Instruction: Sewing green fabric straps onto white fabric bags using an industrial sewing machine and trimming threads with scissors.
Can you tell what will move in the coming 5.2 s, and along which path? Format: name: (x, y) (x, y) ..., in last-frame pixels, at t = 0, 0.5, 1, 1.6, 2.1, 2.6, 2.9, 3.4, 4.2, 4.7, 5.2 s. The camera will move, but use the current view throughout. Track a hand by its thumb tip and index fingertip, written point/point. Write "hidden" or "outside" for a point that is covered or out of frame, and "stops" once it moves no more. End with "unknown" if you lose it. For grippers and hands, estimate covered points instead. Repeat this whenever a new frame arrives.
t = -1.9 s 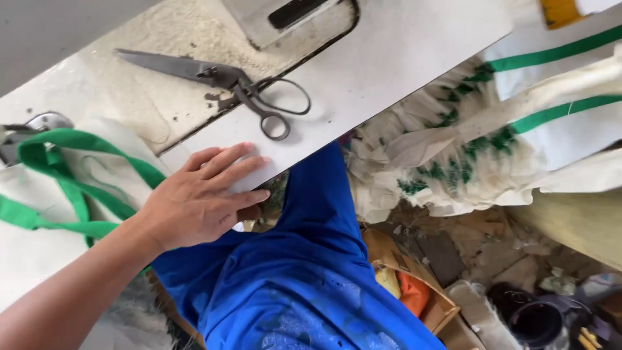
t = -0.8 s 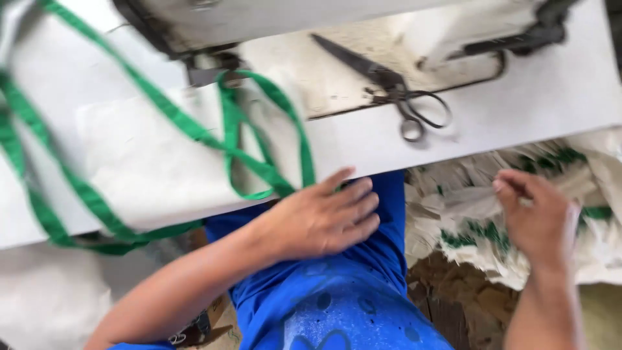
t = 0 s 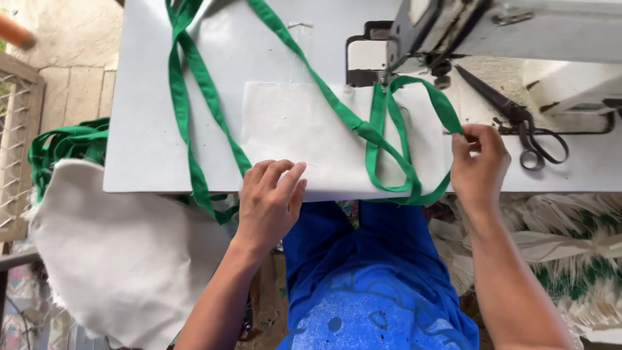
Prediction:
green fabric strap: (375, 136) (372, 131) (372, 131) (372, 131) (372, 131) (372, 131) (373, 138) (377, 147) (385, 146) (376, 147) (376, 146)
long green fabric strap: (209, 97) (209, 97) (209, 97) (209, 97) (213, 242) (196, 264) (222, 121) (145, 180) stops
left hand: (304, 180)/(305, 164) (359, 190)/(374, 176) (354, 188)/(378, 171) (341, 168)/(353, 138) (186, 172)/(157, 153) unknown
right hand: (453, 146)/(456, 142) (516, 218)/(523, 209) (505, 191)/(547, 180) (380, 179)/(393, 164) (360, 311)/(345, 286) (379, 272)/(364, 254) (381, 168)/(362, 166) (390, 160)/(382, 146) (393, 175)/(385, 172) (405, 170)/(414, 128) (394, 155)/(403, 102)

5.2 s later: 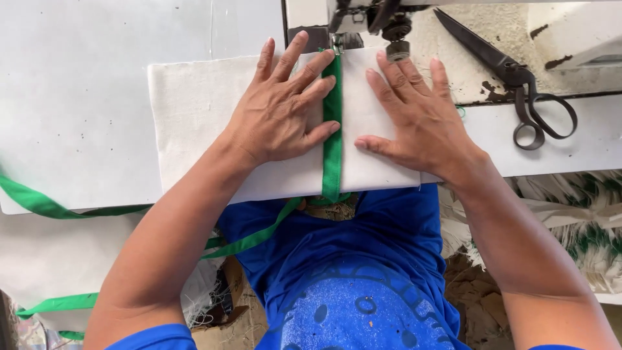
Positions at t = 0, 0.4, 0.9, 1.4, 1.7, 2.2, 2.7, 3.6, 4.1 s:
green fabric strap: (332, 136) (335, 135) (335, 129) (331, 140) (331, 149) (339, 167) (338, 163) (338, 166) (336, 161)
left hand: (338, 127)/(329, 86) (344, 126)/(329, 84) (344, 122)/(330, 80) (340, 124)/(325, 83) (340, 136)/(334, 98) (333, 154)/(334, 113) (343, 172)/(336, 122) (340, 176)/(335, 120) (342, 174)/(333, 116)
right hand: (358, 144)/(368, 71) (360, 143)/(371, 69) (362, 140)/(372, 65) (377, 201)/(374, 185) (320, 212)/(340, 201) (337, 236)/(347, 248) (341, 222)/(340, 219) (338, 240)/(339, 220) (345, 227)/(336, 220)

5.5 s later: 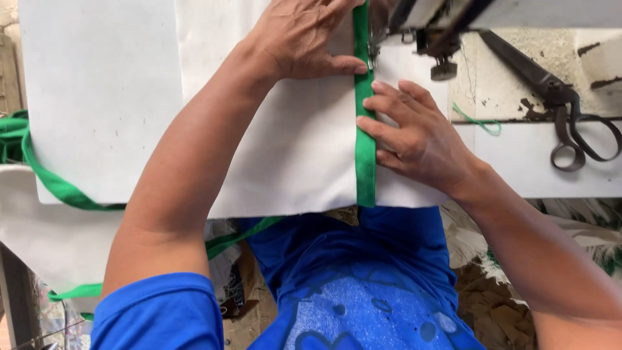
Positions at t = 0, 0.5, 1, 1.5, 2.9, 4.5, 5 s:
white fabric bag panel: (316, 107) (317, 107) (314, 106) (312, 101) (300, 55) hidden hidden
green fabric strap: (364, 117) (364, 149) (361, 148) (364, 145) (362, 107) hidden hidden
left hand: (366, 76)/(353, 19) (356, 165)/(362, 118) (352, 173)/(357, 122) (361, 180)/(359, 137) (363, 81)/(360, 27) unknown
right hand: (369, 151)/(360, 127) (345, 248)/(346, 223) (343, 250)/(345, 230) (351, 249)/(351, 229) (363, 144)/(351, 127) (540, 170)/(539, 165) (494, 169)/(503, 164)

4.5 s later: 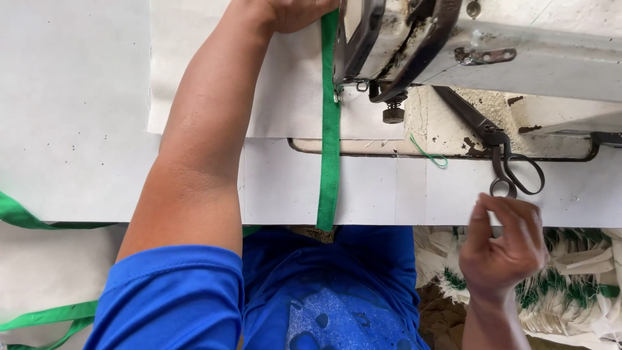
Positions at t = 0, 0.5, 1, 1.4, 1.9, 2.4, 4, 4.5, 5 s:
large dark metal scissors: (494, 137) (494, 137) (494, 137) (494, 132) (526, 164) stops
white fabric bag panel: hidden hidden (263, 110) (263, 140) (263, 132) (260, 135) (262, 140) (260, 126) (252, 130)
green fabric strap: hidden hidden (352, 114) (319, 103) (314, 102) (315, 100) (312, 91) (312, 86) (316, 93)
right hand: (485, 200)/(485, 194) (448, 196)/(456, 192) (454, 232)/(438, 228) (514, 150)/(521, 143) (389, 135)/(382, 116) (386, 112)/(361, 101) (419, 118)/(407, 120) unknown

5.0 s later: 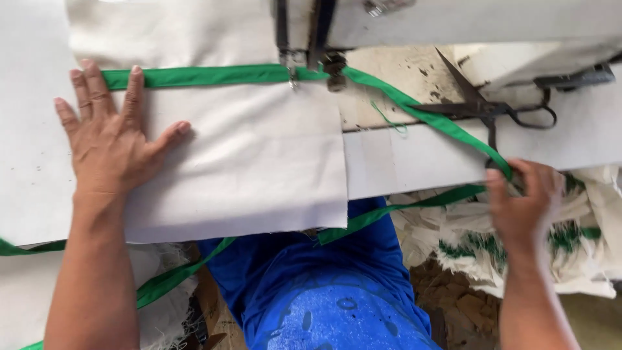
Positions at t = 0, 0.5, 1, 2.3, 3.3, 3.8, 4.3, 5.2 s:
large dark metal scissors: (483, 110) (483, 110) (533, 105) (532, 100) stops
white fabric bag panel: (219, 117) (215, 108) (219, 114) (340, 135) (332, 94) (329, 92) (329, 91) (252, 29)
green fabric strap: (277, 73) (282, 67) (281, 66) (297, 140) (295, 107) (293, 98) (292, 92) (282, 35)
left hand: (187, 124)/(138, 63) (189, 119)/(137, 62) (189, 117)/(135, 61) (317, 159)/(300, 122) (306, 142)/(293, 96) (291, 150)/(294, 135) (273, 173)/(308, 164) (268, 126)/(296, 112)
right hand: (502, 171)/(512, 162) (420, 163)/(425, 165) (528, 122)/(536, 96) (320, 175)/(312, 154) (307, 139)/(302, 125) (317, 162)/(306, 140) (341, 182)/(333, 128) (312, 156)/(306, 109)

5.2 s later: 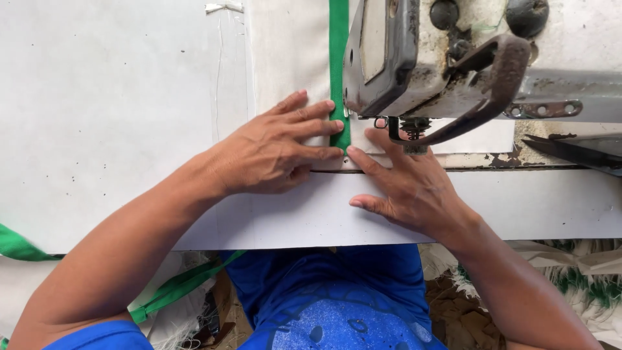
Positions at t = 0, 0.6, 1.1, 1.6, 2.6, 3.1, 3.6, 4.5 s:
large dark metal scissors: (603, 160) (603, 160) (603, 160) (603, 160) (603, 160) (603, 160) (603, 160) (616, 174)
white fabric bag panel: (306, 58) (292, 56) outside (293, 23) outside outside (171, 57) hidden
green fabric strap: (338, 68) (330, 62) outside (330, 23) outside outside (80, 106) hidden
left hand: (309, 165)/(342, 154) (309, 120)/(327, 115) (299, 101)/(323, 70) (312, 118)/(345, 84) (305, 108)/(343, 70) (315, 66)/(347, 14) (254, 157)/(199, 112) unknown
right hand: (353, 201)/(352, 151) (372, 154)/(375, 118) (391, 130)/(409, 89) (361, 158)/(376, 119) (391, 242)/(390, 216) unknown

